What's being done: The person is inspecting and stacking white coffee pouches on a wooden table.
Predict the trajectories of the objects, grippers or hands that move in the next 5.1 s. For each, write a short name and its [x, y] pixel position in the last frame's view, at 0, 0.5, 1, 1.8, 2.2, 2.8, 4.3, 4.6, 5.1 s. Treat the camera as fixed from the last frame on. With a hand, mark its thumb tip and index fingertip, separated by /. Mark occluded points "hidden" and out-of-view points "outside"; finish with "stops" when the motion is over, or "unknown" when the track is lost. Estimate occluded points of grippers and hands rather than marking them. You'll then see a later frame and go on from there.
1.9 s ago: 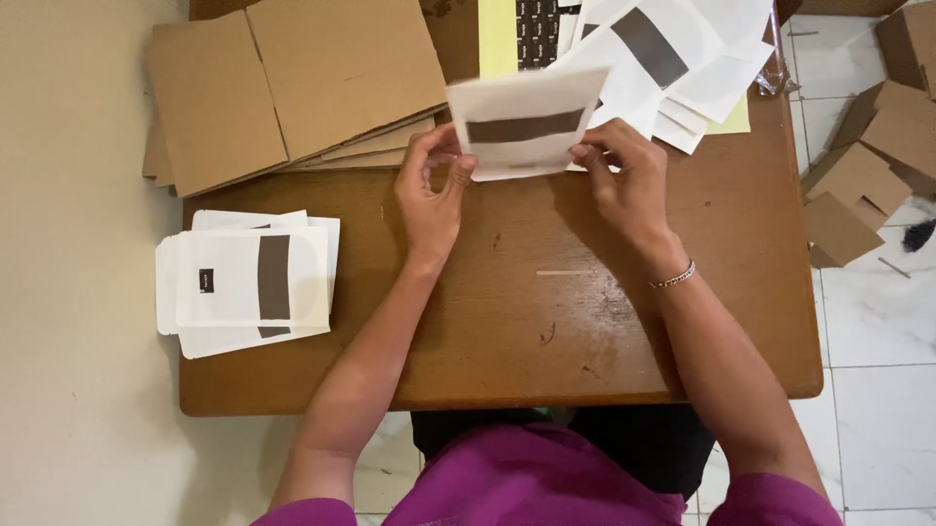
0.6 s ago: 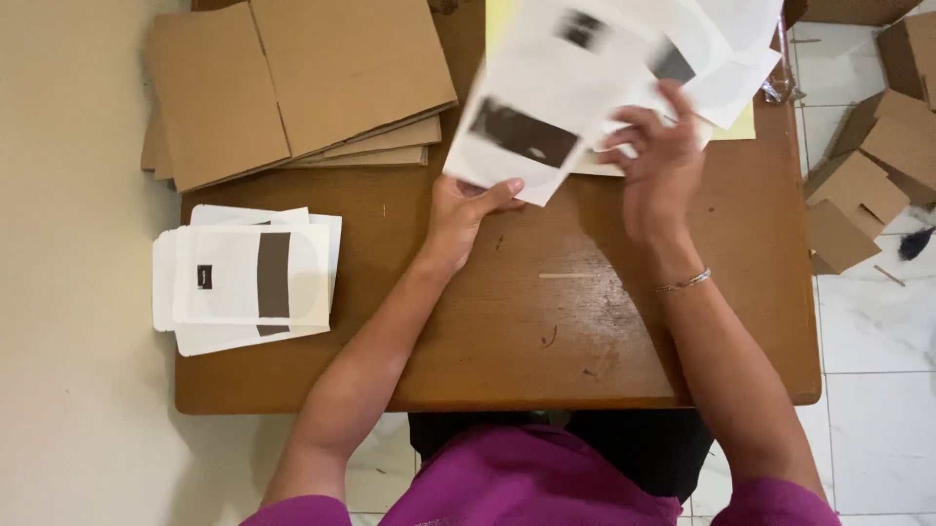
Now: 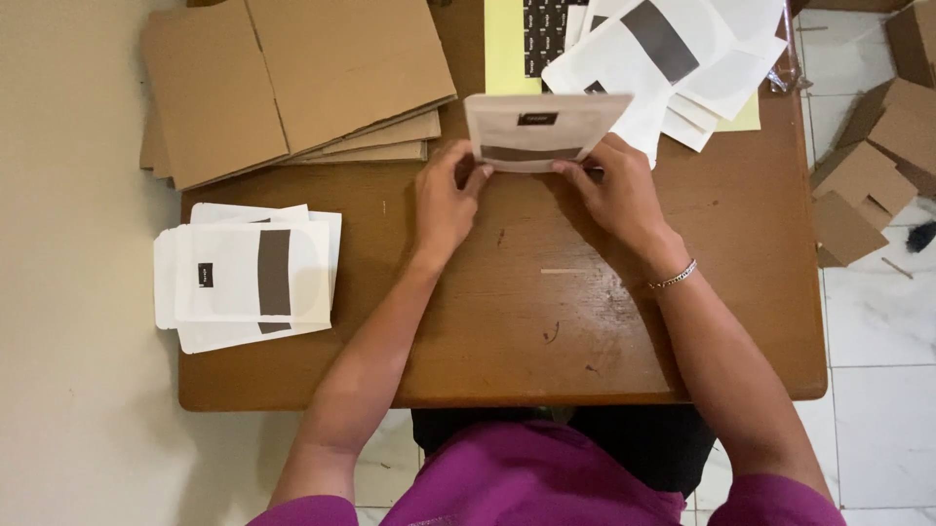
white coffee pouch with black label: [538, 134] [505, 116] [515, 107] [527, 130] [517, 114] [539, 113] [518, 128] [521, 136] [524, 111]
left hand: [485, 171]/[486, 156] [515, 174]/[493, 147] [511, 172]/[492, 149] [514, 166]/[496, 146] [516, 168]/[498, 142] [516, 171]/[513, 182] [508, 158]/[504, 163] [509, 164]/[500, 163] [507, 166]/[490, 142]
right hand: [557, 162]/[567, 156] [547, 176]/[556, 158] [532, 182]/[539, 171] [557, 162]/[558, 155] [532, 185]/[540, 178] [535, 174]/[539, 171] [543, 163]/[540, 181] [536, 165]/[538, 172] [520, 182]/[529, 181]

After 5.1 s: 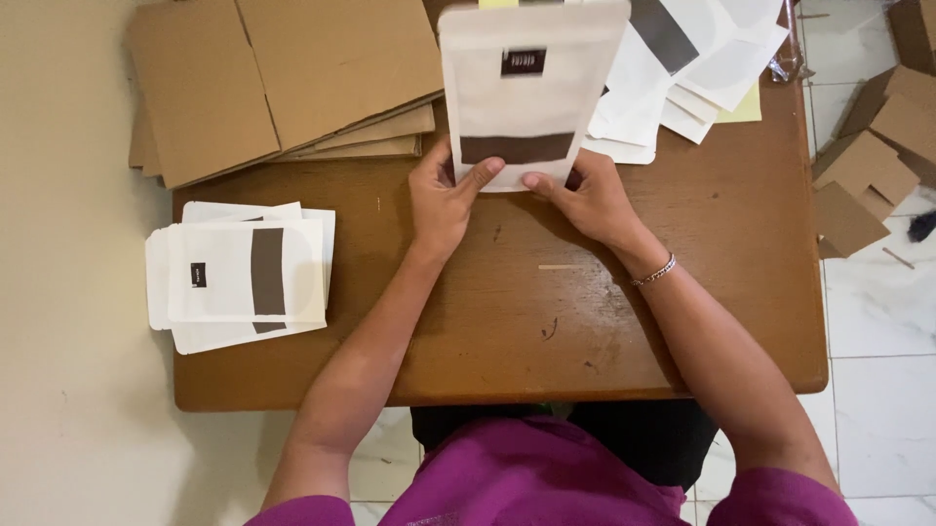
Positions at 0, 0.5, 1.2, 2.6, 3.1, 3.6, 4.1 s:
white coffee pouch with black label: [522, 102] [538, 70] [544, 84] [536, 82] [524, 102] [541, 91] [546, 111]
left hand: [506, 159]/[488, 134] [511, 154]/[495, 141] [502, 157]/[497, 152] [504, 153]/[495, 153] [522, 180]/[495, 146] [517, 164]/[500, 150] [503, 162]/[501, 158]
right hand: [519, 175]/[528, 174] [530, 166]/[537, 175] [530, 168]/[535, 183] [543, 166]/[550, 194] [514, 179]/[537, 192] [559, 151]/[559, 171] [533, 157]/[547, 163]

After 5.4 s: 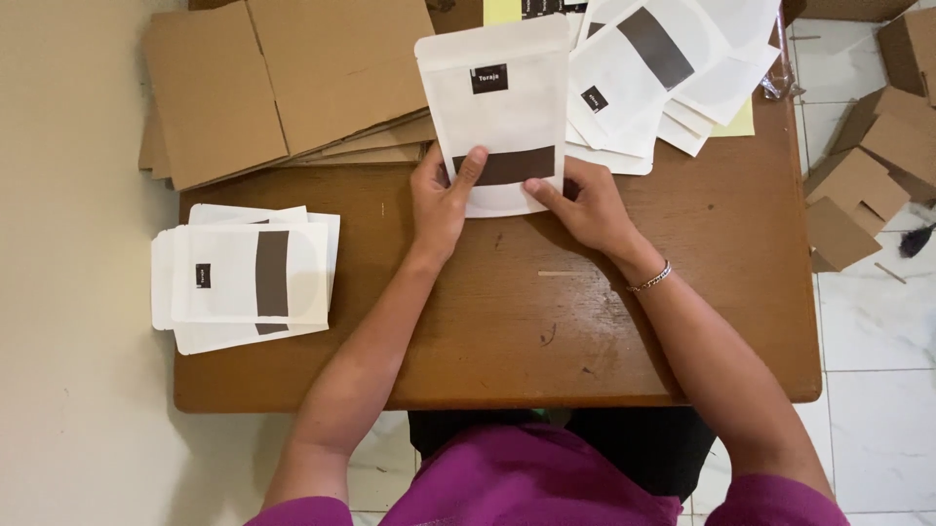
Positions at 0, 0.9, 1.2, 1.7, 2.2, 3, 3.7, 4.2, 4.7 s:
white coffee pouch with black label: [497, 123] [506, 89] [550, 57] [270, 210] [236, 274] stops
white coffee pouch with black label: [636, 63] [636, 63] [636, 63] [636, 63] [636, 63] [630, 68] [534, 108] [524, 131] [519, 148]
left hand: [486, 145]/[483, 146] [537, 187]/[510, 197] [525, 201]/[513, 188] [554, 187]/[555, 172] [494, 201]/[502, 200] [510, 208]/[518, 194] [507, 185]/[506, 165] [459, 153]/[464, 156] [496, 172]/[481, 152]
right hand: [531, 184]/[536, 187] [569, 146]/[568, 138] [573, 138]/[579, 131] [347, 227]/[349, 203] [496, 148]/[488, 122] [667, 56]/outside [551, 216]/[577, 177] [544, 177]/[550, 171] [535, 184]/[546, 179]

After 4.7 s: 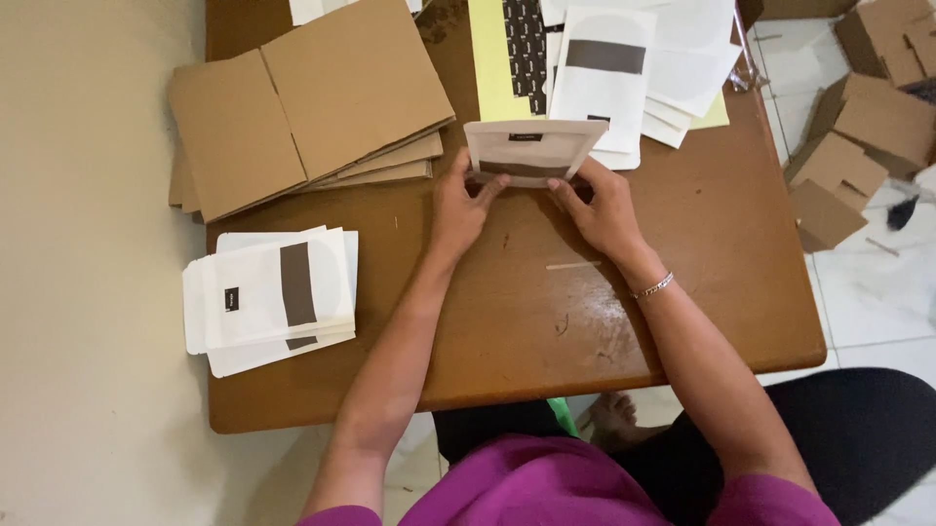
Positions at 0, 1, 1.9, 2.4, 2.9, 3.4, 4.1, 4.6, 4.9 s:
white coffee pouch with black label: [526, 153] [532, 163] [525, 147] [536, 147] [535, 150] [544, 154] [525, 130] [549, 144] [544, 144]
left hand: [510, 174]/[495, 158] [531, 184]/[508, 164] [530, 198]/[519, 181] [514, 172]/[511, 206] [533, 184]/[528, 193] [538, 177]/[533, 193] [529, 181]/[523, 178] [543, 193]/[535, 197] [536, 182]/[530, 202]
right hand: [548, 181]/[557, 177] [562, 174]/[571, 167] [556, 185]/[563, 181] [557, 182]/[558, 171] [558, 187]/[561, 193] [567, 170]/[571, 179] [556, 181]/[566, 190] [559, 179]/[571, 190] [563, 175]/[565, 187]

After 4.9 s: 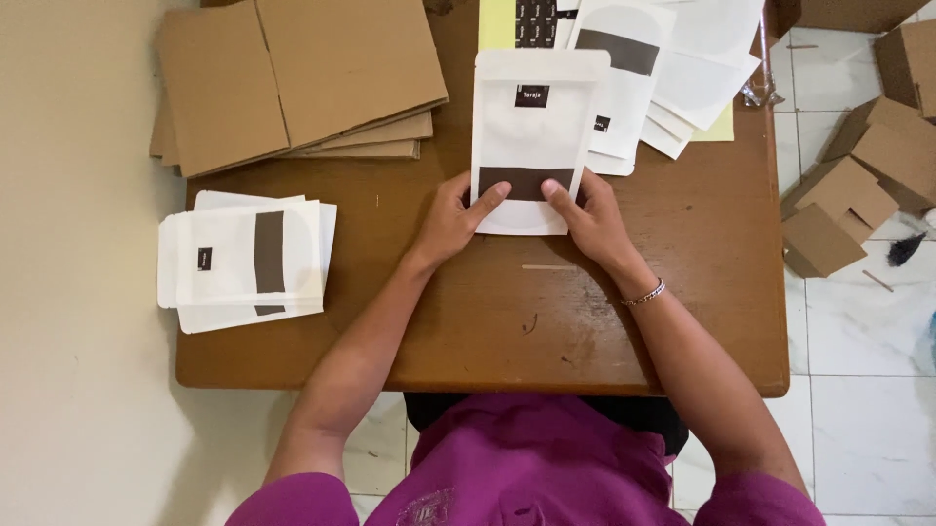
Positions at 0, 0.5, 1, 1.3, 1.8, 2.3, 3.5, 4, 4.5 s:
white coffee pouch with black label: [531, 142] [531, 149] [520, 130] [513, 122] [503, 110] [527, 141] [514, 231] [522, 239] [506, 234]
left hand: [510, 184]/[503, 202] [514, 177]/[508, 204] [509, 189]/[510, 195] [506, 182]/[507, 175] [507, 188]/[501, 171] [506, 192]/[504, 190] [473, 173]/[473, 205] [492, 172]/[505, 173] [463, 160]/[469, 195]
right hand: [543, 178]/[544, 190] [560, 178]/[556, 203] [545, 185]/[550, 204] [535, 189]/[543, 206] [544, 182]/[541, 193] [540, 190]/[538, 194] [554, 192]/[551, 213] [565, 177]/[561, 191] [570, 181]/[566, 193]

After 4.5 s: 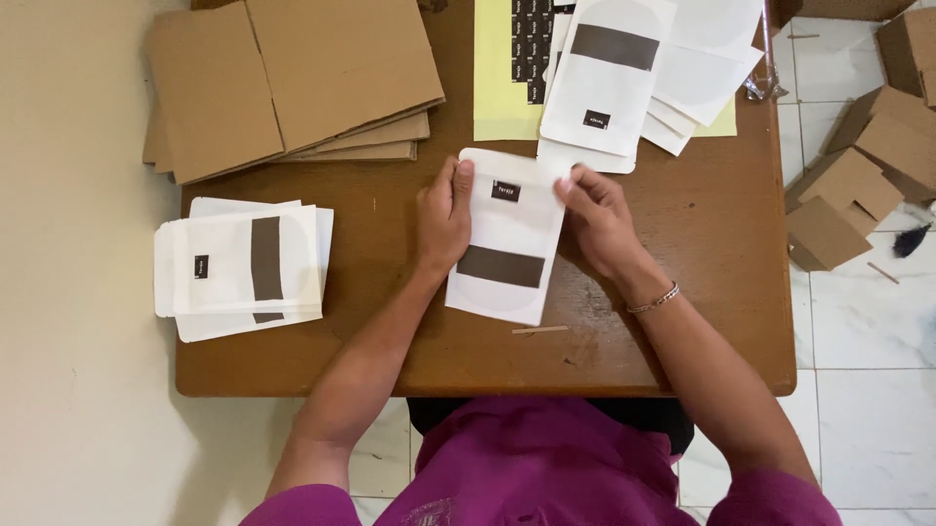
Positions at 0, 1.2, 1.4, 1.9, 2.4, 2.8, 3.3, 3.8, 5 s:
white coffee pouch with black label: [505, 235] [513, 234] [509, 235] [520, 244] [525, 249] [538, 242] [535, 246] [538, 239] [509, 231]
left hand: [459, 162]/[466, 196] [458, 175]/[479, 199] [462, 170]/[483, 192] [486, 175]/[502, 201] [491, 173]/[493, 189] [486, 178]/[488, 186] [496, 181]/[515, 182] [508, 183]/[521, 187] [474, 167]/[483, 187]
right hand: [569, 180]/[565, 193] [573, 170]/[542, 168] [571, 181]/[545, 182] [560, 173]/[535, 191] [552, 178]/[542, 201] [568, 172]/[555, 194] [559, 176]/[549, 200] [558, 160]/[546, 186] [574, 169]/[541, 156]

